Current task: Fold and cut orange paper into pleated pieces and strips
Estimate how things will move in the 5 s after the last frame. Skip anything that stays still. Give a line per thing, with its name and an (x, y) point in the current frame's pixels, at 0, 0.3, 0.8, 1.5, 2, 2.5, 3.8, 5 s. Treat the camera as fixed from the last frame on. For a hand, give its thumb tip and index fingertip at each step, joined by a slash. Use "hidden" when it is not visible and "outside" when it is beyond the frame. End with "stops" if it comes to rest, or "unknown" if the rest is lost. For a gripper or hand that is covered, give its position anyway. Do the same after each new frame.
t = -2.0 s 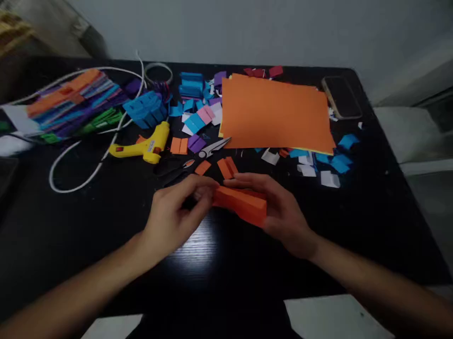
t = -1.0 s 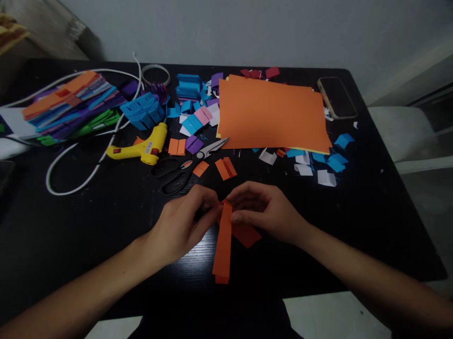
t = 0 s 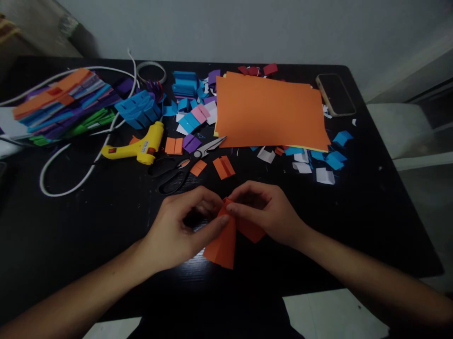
folded orange paper strip: (225, 235) (226, 232) (222, 227) (223, 226) (224, 223) (223, 224) stops
left hand: (226, 216)/(225, 212) (224, 208)/(224, 211) (223, 208)/(218, 210) (224, 208)/(225, 202) (223, 205)/(224, 200) (222, 206)/(225, 199) (221, 204)/(225, 201) (223, 206)/(227, 203)
right hand: (224, 212)/(228, 204) (226, 208)/(222, 196) (226, 207)/(224, 200) (227, 206)/(226, 199) (232, 205)/(226, 195) (231, 202)/(227, 195) (231, 203)/(228, 203) (230, 205)/(227, 204)

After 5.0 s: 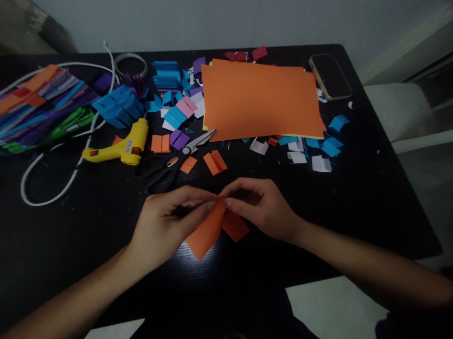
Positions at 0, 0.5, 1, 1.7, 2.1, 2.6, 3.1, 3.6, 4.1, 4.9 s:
folded orange paper strip: (213, 224) (212, 224) (213, 225) (213, 225) (216, 227) (235, 212) (219, 221) (221, 225) (214, 223) (215, 217)
left hand: (214, 203)/(218, 200) (214, 204)/(217, 201) (215, 204)/(219, 202) (214, 205)/(218, 202) (216, 207)/(222, 205) (197, 180)/(209, 181) (207, 197)/(210, 191) (197, 207)/(224, 206) (199, 210)/(207, 210) (211, 218)/(209, 216)
right hand: (221, 202)/(218, 201) (222, 202)/(219, 201) (222, 204)/(219, 201) (224, 203)/(219, 201) (220, 197)/(221, 205) (223, 198)/(218, 185) (220, 207)/(214, 192) (219, 210)/(221, 195) (219, 213)/(221, 198) (221, 220)/(224, 210)

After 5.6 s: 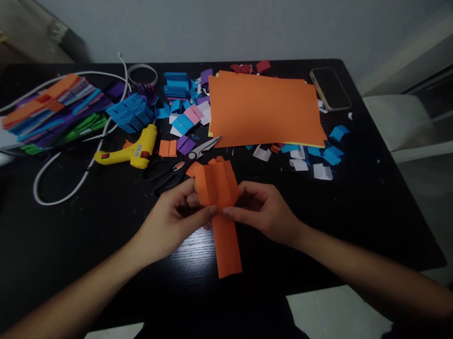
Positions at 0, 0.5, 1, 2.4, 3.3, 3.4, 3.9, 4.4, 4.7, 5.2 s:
folded orange paper strip: (222, 211) (223, 213) (220, 206) (224, 201) (224, 196) (224, 196) (225, 197) (225, 200) (223, 233) (221, 207)
left hand: (221, 207)/(222, 198) (222, 208)/(223, 203) (217, 202)/(210, 200) (209, 200)/(215, 184) (213, 192)/(213, 203) (219, 200)/(218, 196) (220, 205)/(219, 200) (217, 205)/(217, 203) (200, 208)/(211, 204) (206, 209)/(223, 211)
right hand: (224, 220)/(227, 206) (226, 205)/(229, 206) (228, 199)/(235, 191) (223, 205)/(227, 199) (224, 204)/(225, 193) (224, 204)/(225, 193) (224, 207)/(224, 197) (225, 207)/(224, 200) (239, 199)/(246, 189) (250, 197)/(227, 210)

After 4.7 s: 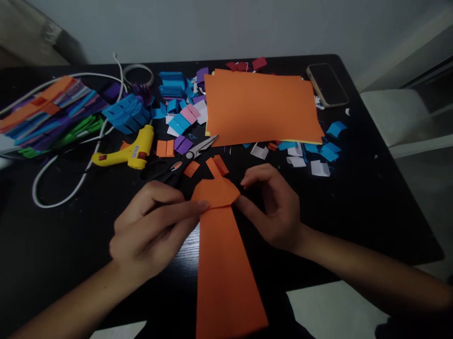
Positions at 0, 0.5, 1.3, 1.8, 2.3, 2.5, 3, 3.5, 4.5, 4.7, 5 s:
folded orange paper strip: (221, 231) (218, 205) (221, 199) (219, 199) (218, 200) (219, 201) (219, 203) (219, 203) (216, 198) (215, 200) (212, 199)
left hand: (198, 207)/(208, 203) (203, 207)/(220, 209) (219, 198)/(211, 205) (220, 200)/(216, 200) (217, 203)/(222, 196) (218, 206)/(221, 198) (218, 206)/(220, 201) (217, 204)/(218, 201) (217, 206)/(215, 193) (221, 208)/(219, 192) (217, 205)/(217, 185)
right hand: (236, 197)/(243, 187) (247, 194)/(224, 208) (223, 199)/(215, 200) (221, 205)/(220, 202) (220, 211)/(220, 202) (220, 210)/(220, 203) (220, 215)/(219, 200) (221, 214)/(218, 200) (221, 207)/(221, 197) (220, 210)/(227, 192) (224, 197)/(235, 182)

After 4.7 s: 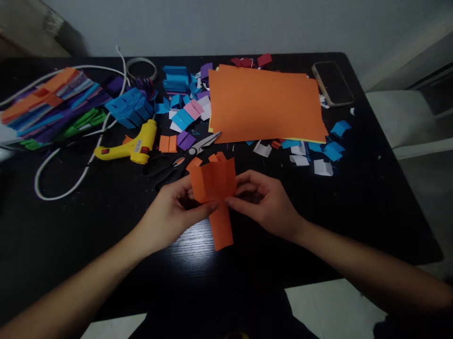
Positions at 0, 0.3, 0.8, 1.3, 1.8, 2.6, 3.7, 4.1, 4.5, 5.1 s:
folded orange paper strip: (217, 197) (215, 195) (215, 195) (219, 193) (222, 191) (228, 189) (220, 192) (215, 209) (216, 210) (222, 220)
left hand: (223, 204)/(222, 188) (220, 201)/(220, 182) (222, 202)/(222, 181) (223, 202)/(220, 185) (222, 200)/(221, 196) (205, 189)/(204, 195) (195, 175)/(197, 171) (210, 195)/(205, 191) (205, 194)/(207, 194) (210, 202)/(213, 194)
right hand: (222, 206)/(229, 189) (227, 193)/(238, 180) (234, 183)/(246, 172) (223, 201)/(233, 180) (224, 201)/(231, 180) (225, 200)/(229, 183) (224, 203)/(229, 190) (222, 209)/(223, 196) (222, 209)/(226, 203) (216, 219)/(221, 220)

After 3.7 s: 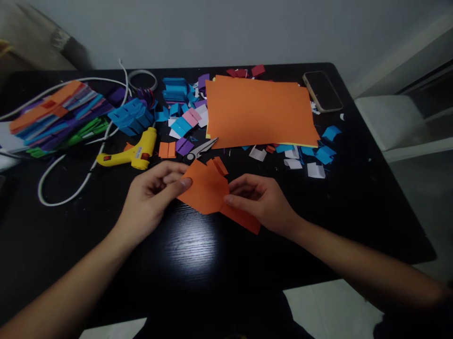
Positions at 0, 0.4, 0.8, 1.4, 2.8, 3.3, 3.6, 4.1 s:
folded orange paper strip: (217, 195) (212, 212) (214, 213) (219, 222) (221, 196) (216, 211) (214, 216) (209, 221)
left hand: (193, 179)/(195, 175) (207, 199)/(203, 195) (203, 198)/(205, 198) (208, 205)/(210, 198) (216, 205)/(215, 201) (215, 208)/(212, 204) (214, 209)/(212, 211) (213, 211)/(216, 213)
right hand: (221, 205)/(226, 193) (219, 211)/(220, 199) (219, 212)/(223, 205) (213, 222)/(219, 222) (220, 209)/(222, 190) (226, 202)/(226, 196) (227, 206)/(224, 201) (230, 194)/(221, 199)

